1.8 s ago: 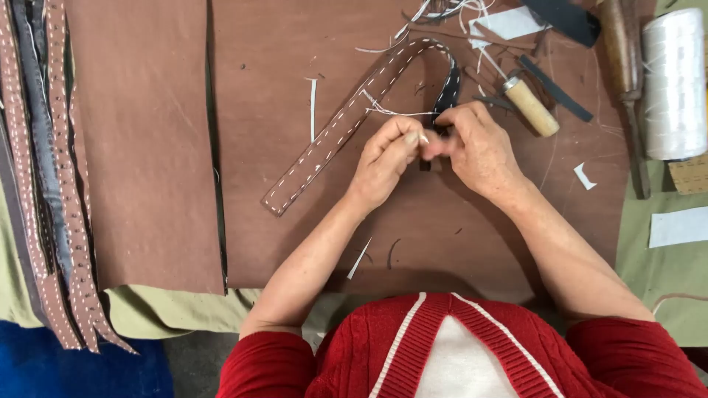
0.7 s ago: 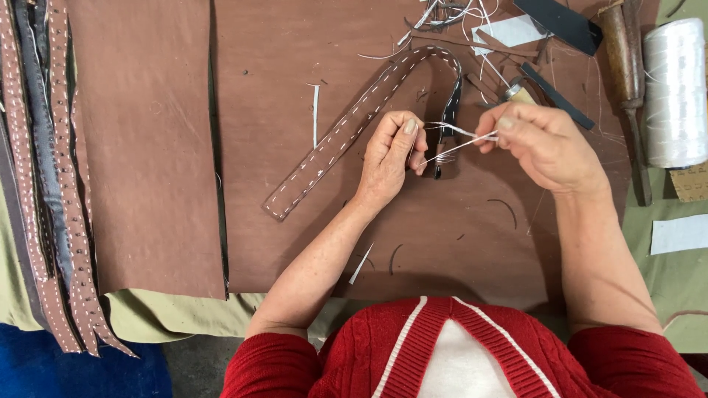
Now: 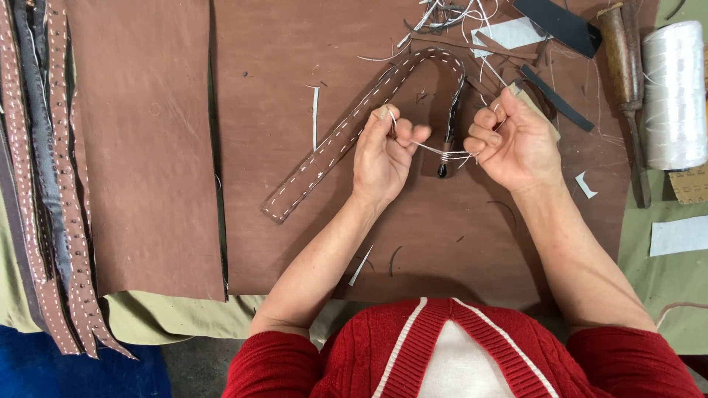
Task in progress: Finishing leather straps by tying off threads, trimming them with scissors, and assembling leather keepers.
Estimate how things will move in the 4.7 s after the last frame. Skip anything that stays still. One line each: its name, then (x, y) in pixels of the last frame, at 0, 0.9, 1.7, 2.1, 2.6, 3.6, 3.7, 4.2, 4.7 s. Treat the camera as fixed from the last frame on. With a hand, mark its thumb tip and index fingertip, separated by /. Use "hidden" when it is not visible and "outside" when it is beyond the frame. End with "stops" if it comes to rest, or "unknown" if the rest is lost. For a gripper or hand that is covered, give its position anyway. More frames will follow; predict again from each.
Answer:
length of white thread: (448, 155) (455, 156) (444, 126) (461, 109) (466, 116) (414, 118) (407, 116) (432, 124) (431, 133)
left hand: (385, 114)/(394, 115) (440, 138)/(444, 137) (435, 113)/(440, 117) (438, 102)/(454, 95) (455, 136)/(449, 127) (457, 141)/(449, 151) (452, 136)/(444, 146) (444, 130)/(444, 123) (431, 138)/(440, 126)
right hand: (511, 89)/(503, 117) (488, 96)/(486, 125) (446, 144)/(449, 150) (461, 122)/(458, 125) (465, 121)/(463, 124) (405, 87)/(376, 40) (415, 76)/(391, 9) (458, 143)/(453, 133) (474, 124)/(461, 105)

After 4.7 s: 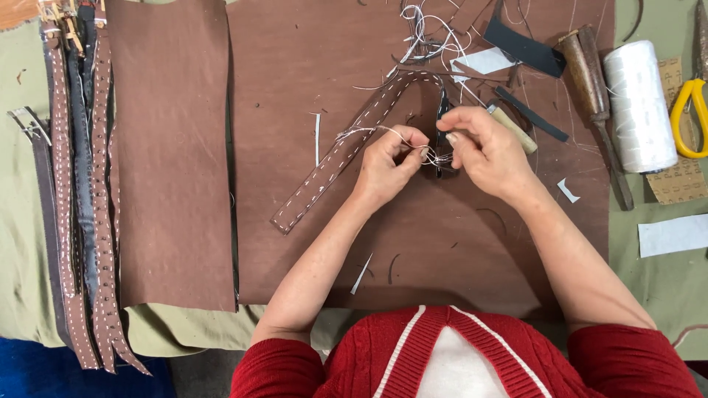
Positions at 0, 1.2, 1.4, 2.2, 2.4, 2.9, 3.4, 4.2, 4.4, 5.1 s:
length of white thread: (418, 147) (416, 150) (418, 152) (429, 154) (432, 156) (436, 151) (437, 157) (443, 146) (442, 161) (435, 163)
left hand: (420, 152)/(426, 141) (422, 146)/(433, 141) (427, 148)/(435, 142) (430, 155)/(436, 147) (430, 156)/(435, 152) (428, 153)/(429, 138) (397, 141)/(404, 143) (388, 110)/(409, 115) (411, 115)/(426, 122) (425, 122)/(430, 133)
right hand: (455, 137)/(442, 121) (439, 146)/(432, 126) (449, 141)/(442, 126) (462, 149)/(458, 146) (467, 144)/(463, 144) (464, 145)/(463, 153) (488, 142)/(483, 153) (493, 110)/(489, 126) (480, 118)/(481, 130) (448, 137)/(446, 152)

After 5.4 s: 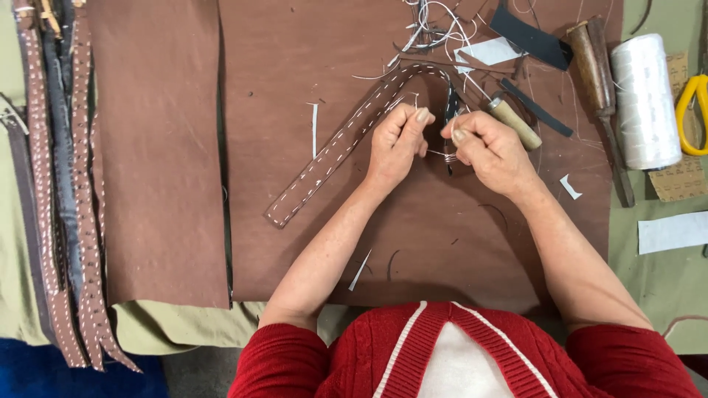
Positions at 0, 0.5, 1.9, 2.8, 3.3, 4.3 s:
brown leather strap with white stitching: (376, 102) (377, 108) (387, 82) (378, 96) stops
length of white thread: (441, 154) (433, 109) (421, 111) (401, 122) (406, 121) (408, 120)
scissors with yellow and red handles: (698, 94) (698, 94) (698, 94) outside (556, 224) (520, 211)
left hand: (423, 110)/(432, 119) (376, 32)/(369, 7) (414, 114)/(418, 113) (407, 116)/(411, 117) (410, 120)/(416, 117) (420, 125)/(424, 120)
right hand: (458, 128)/(457, 147) (449, 123)/(452, 138) (516, 130)/(522, 121) (689, 122)/outside (551, 222)/(541, 189) (497, 211)/(513, 179)

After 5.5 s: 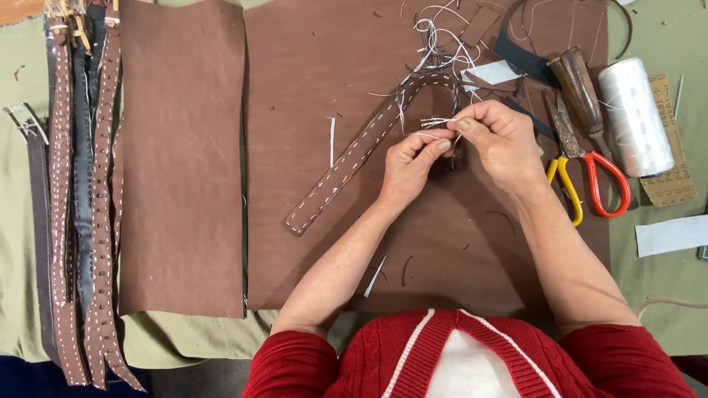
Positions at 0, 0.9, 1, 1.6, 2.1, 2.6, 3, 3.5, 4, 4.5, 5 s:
length of white thread: (440, 127) (436, 167) (435, 165) (443, 128) (442, 143) (449, 147) (451, 136) (457, 147) (452, 148) (448, 150) (456, 149)
left hand: (449, 141)/(451, 138) (450, 161)/(453, 160) (450, 160)/(452, 158) (444, 145)/(444, 143) (440, 139)/(441, 136) (443, 146)/(451, 137) (449, 149)/(451, 146) (443, 150)/(443, 157) (429, 132)/(434, 140) (419, 128)/(425, 136) (411, 126)/(417, 133)
right hand: (455, 120)/(453, 118) (447, 162)/(442, 161) (448, 157)/(445, 158) (455, 131)/(458, 128) (450, 147)/(445, 148) (462, 135)/(457, 143) (461, 133)/(456, 138) (471, 129)/(466, 133) (473, 130)/(471, 135) (468, 159)/(470, 147) (511, 125)/(514, 152)

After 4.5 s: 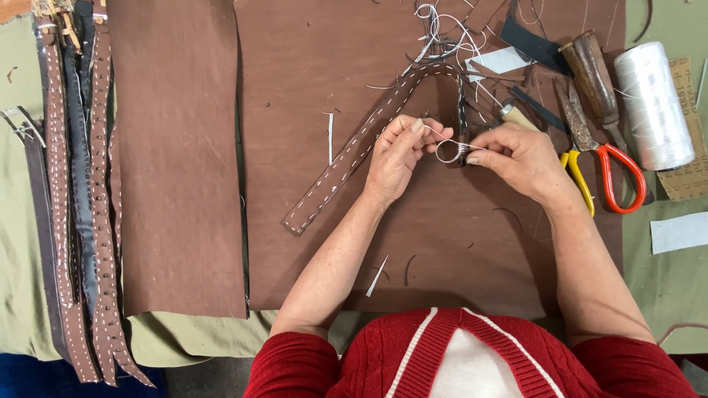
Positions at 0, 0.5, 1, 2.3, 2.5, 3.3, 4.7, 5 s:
length of white thread: (450, 145) (459, 143) (454, 158) (448, 138) (433, 103) (397, 132) (391, 136) (390, 135)
scissors with yellow and red handles: (587, 149) (587, 149) (587, 149) (587, 149) (587, 149) (587, 149) (459, 218) (458, 207)
left hand: (419, 123)/(425, 131) (411, 120)/(417, 127) (430, 125)/(429, 137) (423, 129)/(431, 117) (453, 162)/(445, 147) (440, 138)/(442, 141) (432, 126)/(437, 132) (439, 125)/(442, 129)
right hand: (471, 154)/(474, 141) (517, 118)/(520, 146) (481, 125)/(477, 143) (440, 110)/(446, 136) (426, 116)/(430, 132) (548, 161)/(563, 132) (471, 231)/(444, 221) (466, 216)/(443, 209)

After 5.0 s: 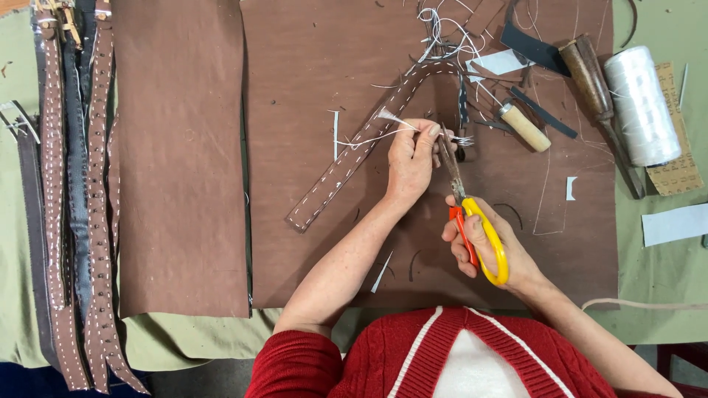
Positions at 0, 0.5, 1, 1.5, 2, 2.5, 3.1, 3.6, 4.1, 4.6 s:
brown leather strap with white stitching: (396, 101) (397, 102) (398, 101) (398, 101) (396, 103) (396, 103) (396, 103) (396, 103) (385, 114) (534, 137)
length of white thread: (396, 132) (405, 133) (407, 134) (406, 134) (405, 135) (392, 133) (286, 78) stops
scissors with yellow and red handles: (464, 201) (474, 199) (478, 193) (478, 191) (496, 197) (631, 179) (632, 192) (674, 236) stops
left hand: (442, 124)/(444, 128) (441, 128)/(444, 134) (438, 130)/(442, 134) (439, 130)/(442, 134) (438, 130)/(441, 136) (414, 143)/(414, 145) (351, 118)/(345, 86) (419, 147)/(481, 114) (459, 119)/(477, 112) (586, 79)/(577, 75)
right hand: (472, 210)/(447, 205) (500, 193)/(447, 222) (508, 187)/(452, 221) (495, 185)/(460, 216) (499, 209)/(483, 195) (608, 203)/(639, 169) (623, 190)/(641, 170) (581, 145)/(583, 116) (584, 124)/(586, 85) (654, 63)/outside

